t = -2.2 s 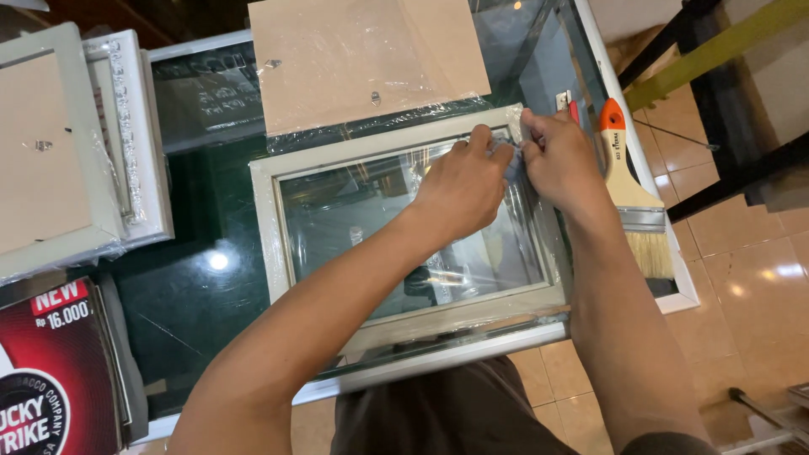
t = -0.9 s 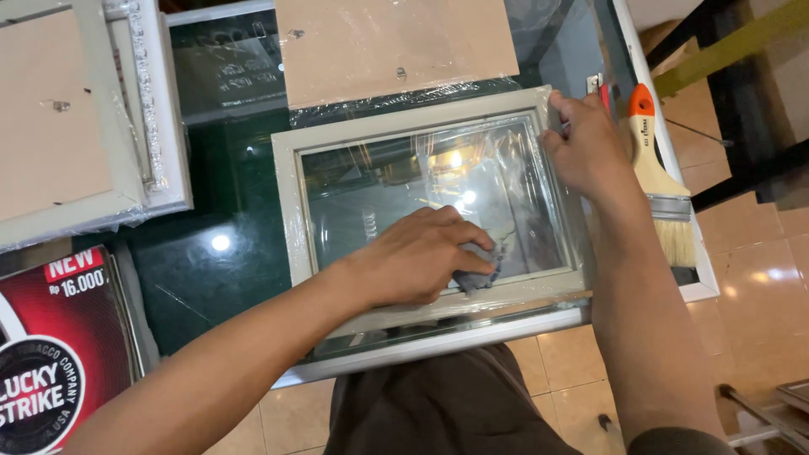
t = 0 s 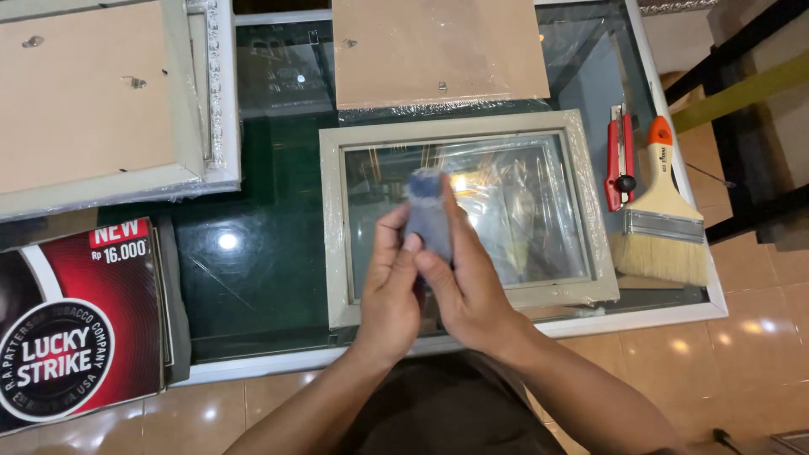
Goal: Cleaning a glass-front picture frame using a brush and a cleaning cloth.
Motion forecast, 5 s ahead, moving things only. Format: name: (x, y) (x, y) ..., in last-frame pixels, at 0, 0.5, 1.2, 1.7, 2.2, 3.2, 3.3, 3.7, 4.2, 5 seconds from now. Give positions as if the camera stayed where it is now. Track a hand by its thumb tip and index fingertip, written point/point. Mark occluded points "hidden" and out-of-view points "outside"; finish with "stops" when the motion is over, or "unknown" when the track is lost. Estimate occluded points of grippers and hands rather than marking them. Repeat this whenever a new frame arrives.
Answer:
blue-grey cleaning cloth: (429, 217) (526, 188) (564, 163) (367, 184) (462, 167) (393, 257) (390, 188) (419, 156) (558, 153) (406, 264)
left hand: (417, 239)/(420, 205) (349, 246)/(333, 203) (328, 198)/(318, 153) (337, 178)/(329, 141) (337, 176)/(328, 141) (335, 176)/(327, 141) (342, 180)/(329, 140) (345, 183)/(334, 139) stops
right hand: (419, 250)/(445, 172) (526, 214)/(529, 177) (560, 171)/(571, 136) (360, 189)/(357, 166) (459, 183)/(465, 155) (393, 261)/(367, 242) (390, 200)/(372, 168) (427, 181)/(422, 163) (559, 164)/(549, 147) (443, 269)/(414, 285)

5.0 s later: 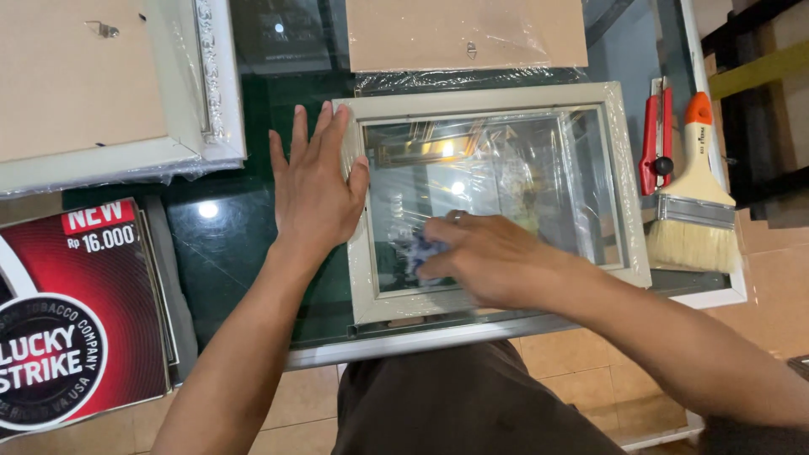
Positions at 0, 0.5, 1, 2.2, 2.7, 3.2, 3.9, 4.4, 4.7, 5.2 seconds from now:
blue-grey cleaning cloth: (423, 255) (551, 235) (412, 226) (378, 190) (567, 128) (366, 134) (373, 137) (552, 126) (592, 142) (596, 251)
right hand: (464, 262)/(431, 278) (576, 255)/(546, 254) (437, 236)/(415, 225) (400, 207)/(373, 200) (565, 155)/(580, 136) (380, 153)/(369, 146) (376, 160)/(366, 142) (553, 154)/(548, 134) (596, 140)/(588, 129) (629, 276)/(599, 271)

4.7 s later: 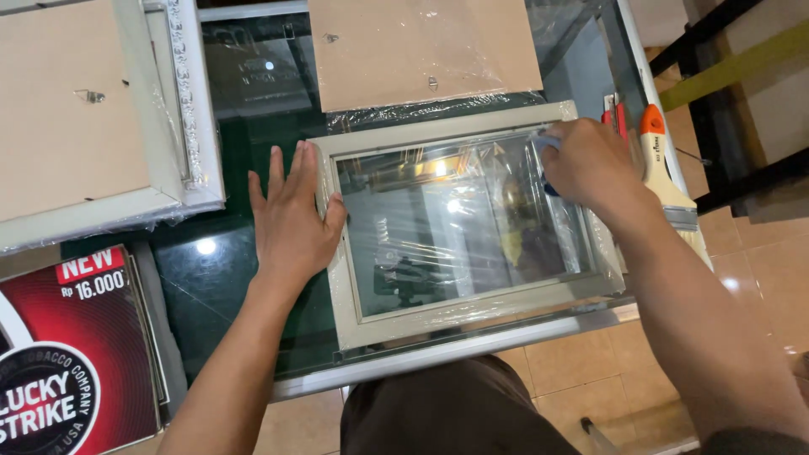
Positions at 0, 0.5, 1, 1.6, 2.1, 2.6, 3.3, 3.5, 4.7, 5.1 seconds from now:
blue-grey cleaning cloth: (549, 154) (565, 256) (541, 238) (364, 270) (476, 180) (534, 176) (379, 179) (374, 191) (379, 255) (580, 122)
left hand: (334, 198)/(310, 147) (331, 198)/(306, 148) (331, 199)/(304, 148) (330, 199)/(304, 149) (332, 199)/(307, 149) (330, 199)/(306, 149) (326, 193)/(309, 146) (325, 197)/(306, 149) (316, 195)/(303, 148) (323, 200)/(307, 155)
right hand: (551, 153)/(544, 143) (598, 276)/(570, 274) (568, 244)/(548, 242) (371, 270)/(357, 259) (476, 208)/(485, 190) (539, 168)/(544, 143) (373, 203)/(397, 163) (368, 193)/(372, 162) (393, 272)/(375, 255) (607, 109)/(587, 77)

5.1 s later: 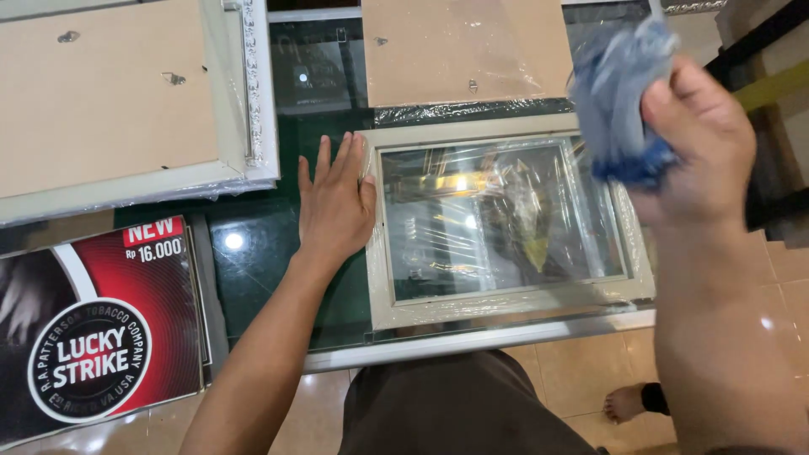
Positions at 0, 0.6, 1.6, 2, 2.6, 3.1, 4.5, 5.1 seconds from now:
blue-grey cleaning cloth: (623, 107) (449, 241) (461, 189) (441, 195) (428, 166) (462, 163) (585, 141) (595, 257)
left hand: (367, 180)/(355, 138) (376, 175)/(357, 134) (440, 200)/(444, 160) (436, 179)/(435, 185) (421, 155)/(407, 149) (458, 144)/(442, 140) (572, 164)/(582, 147) (589, 242)/(595, 249)
right hand: (651, 94)/(632, 66) (452, 262)/(448, 240) (453, 196)/(466, 176) (495, 215)/(495, 161) (619, 149)/(614, 146) (619, 152)/(609, 138) (599, 162)/(593, 140) (595, 158)/(602, 129)

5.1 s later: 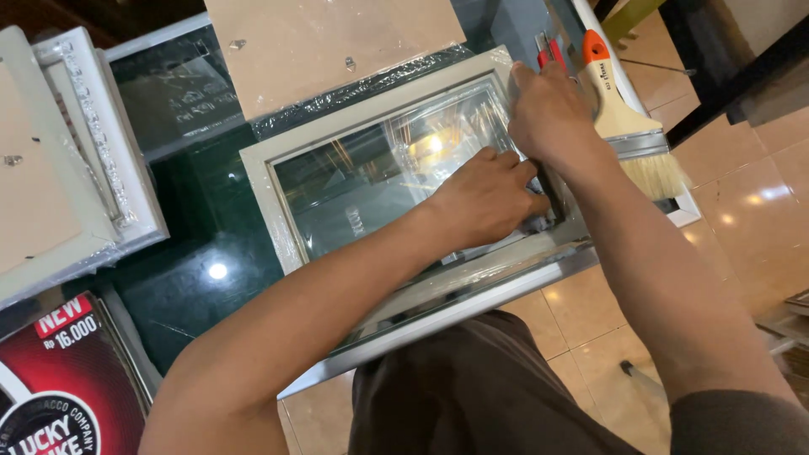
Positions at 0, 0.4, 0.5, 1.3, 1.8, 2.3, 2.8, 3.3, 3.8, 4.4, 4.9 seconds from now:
blue-grey cleaning cloth: (536, 217) (403, 260) (358, 261) (478, 110) (302, 207) (387, 144) (296, 224) (343, 171) (369, 259) (393, 161) (443, 133)
left hand: (524, 204)/(536, 208) (385, 262)/(407, 255) (344, 280)/(364, 251) (247, 160)/(238, 145) (253, 155)/(249, 146) (257, 156)/(256, 148) (251, 157)/(256, 150) (291, 138)/(284, 129) (329, 128)/(300, 123) (374, 106)/(342, 96) (411, 93)/(377, 78)
right hand: (519, 104)/(521, 69) (523, 101)/(520, 68) (524, 97)/(522, 66) (481, 130)/(498, 111) (300, 215)/(300, 189) (394, 166)/(389, 139) (317, 237)/(295, 229) (360, 178)/(330, 165) (400, 265)/(364, 258) (414, 169)/(393, 157) (458, 141)/(430, 131)

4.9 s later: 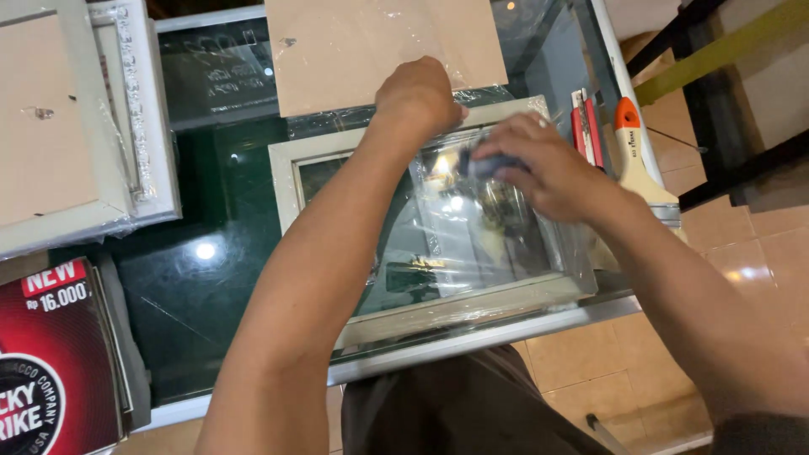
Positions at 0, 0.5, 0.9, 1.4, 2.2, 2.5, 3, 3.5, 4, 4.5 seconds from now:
blue-grey cleaning cloth: (490, 164) (485, 260) (568, 234) (466, 263) (542, 194) (384, 207) (529, 191) (333, 194) (486, 131) (308, 215)
left hand: (459, 117)/(428, 94) (468, 121)/(441, 110) (354, 320)/(283, 209) (375, 345)/(290, 261) (378, 346)/(292, 258) (380, 345)/(292, 257) (376, 349)/(291, 261) (379, 351)/(296, 262) (298, 230)/(275, 183) (290, 230)/(278, 185)
right hand: (502, 175)/(478, 160) (517, 284)/(485, 272) (602, 254)/(564, 250) (505, 261)/(459, 276) (547, 200)/(551, 173) (385, 232)/(385, 207) (526, 173)/(515, 156) (341, 224)/(332, 192) (475, 153)/(486, 135) (322, 227)/(312, 215)

